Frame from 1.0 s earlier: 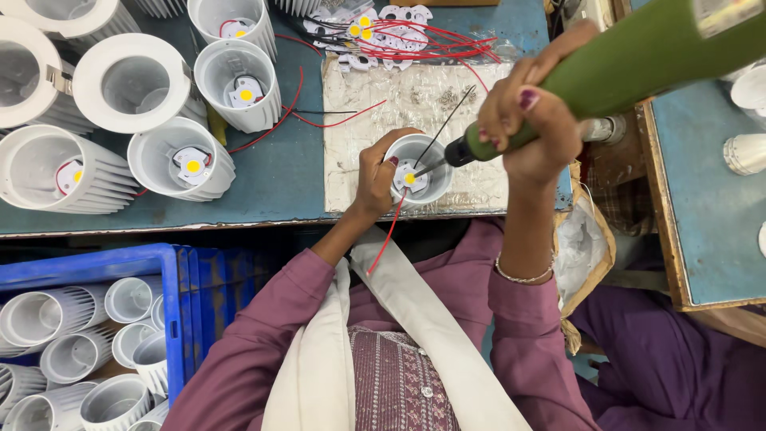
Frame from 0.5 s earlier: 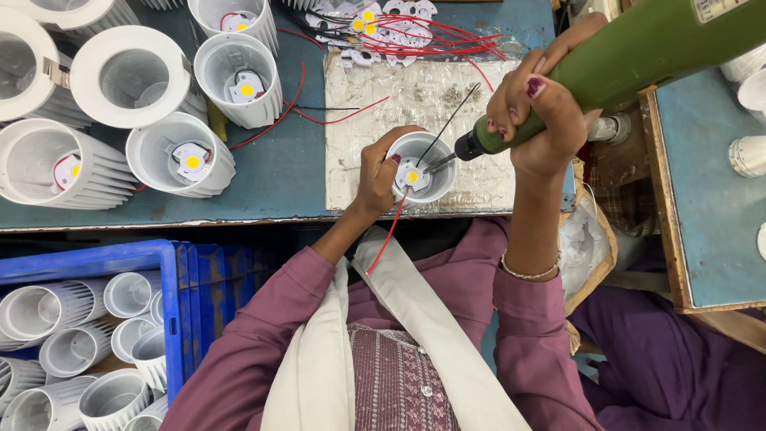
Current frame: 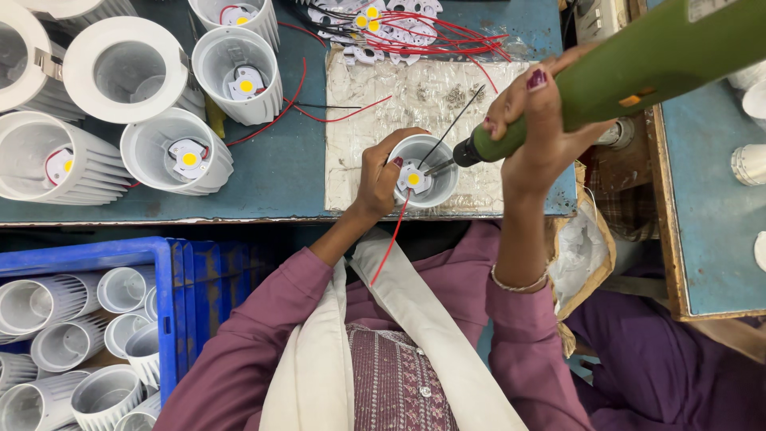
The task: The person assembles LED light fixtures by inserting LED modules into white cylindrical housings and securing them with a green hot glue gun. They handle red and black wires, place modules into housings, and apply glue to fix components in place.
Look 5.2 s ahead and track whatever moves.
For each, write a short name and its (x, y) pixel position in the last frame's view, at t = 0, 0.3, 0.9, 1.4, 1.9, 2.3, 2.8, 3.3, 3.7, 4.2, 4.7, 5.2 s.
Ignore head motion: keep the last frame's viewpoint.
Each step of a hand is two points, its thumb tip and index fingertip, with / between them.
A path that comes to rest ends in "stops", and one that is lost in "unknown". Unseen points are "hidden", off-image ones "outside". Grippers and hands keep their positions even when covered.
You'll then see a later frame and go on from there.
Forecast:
green electric screwdriver: (634, 69) (584, 54) (650, 62) outside outside stops
white ribbed housing with LED module: (423, 171) (421, 170) (425, 173) (428, 188) (428, 197) (426, 178) (424, 179) (423, 175) (421, 174) (422, 178) stops
left hand: (399, 163)/(423, 136) (400, 163)/(422, 136) (404, 165)/(426, 140) (409, 184)/(431, 151) (412, 190)/(436, 163) (407, 162)/(415, 130) (412, 167)/(415, 135) (405, 160)/(408, 131) (404, 163)/(407, 131) (407, 165)/(409, 131) (409, 172)/(412, 133) (418, 191)/(420, 134)
right hand: (539, 76)/(553, 73) (511, 83)/(546, 74) (542, 71)/(563, 62) (758, 91)/(765, 69) (435, 210)/(442, 191) (441, 197)/(455, 165) (529, 174)/(523, 157) (449, 215)/(453, 224) (442, 206)/(447, 214) (447, 195)/(452, 210) (438, 202)/(444, 213) (435, 182)/(442, 184)

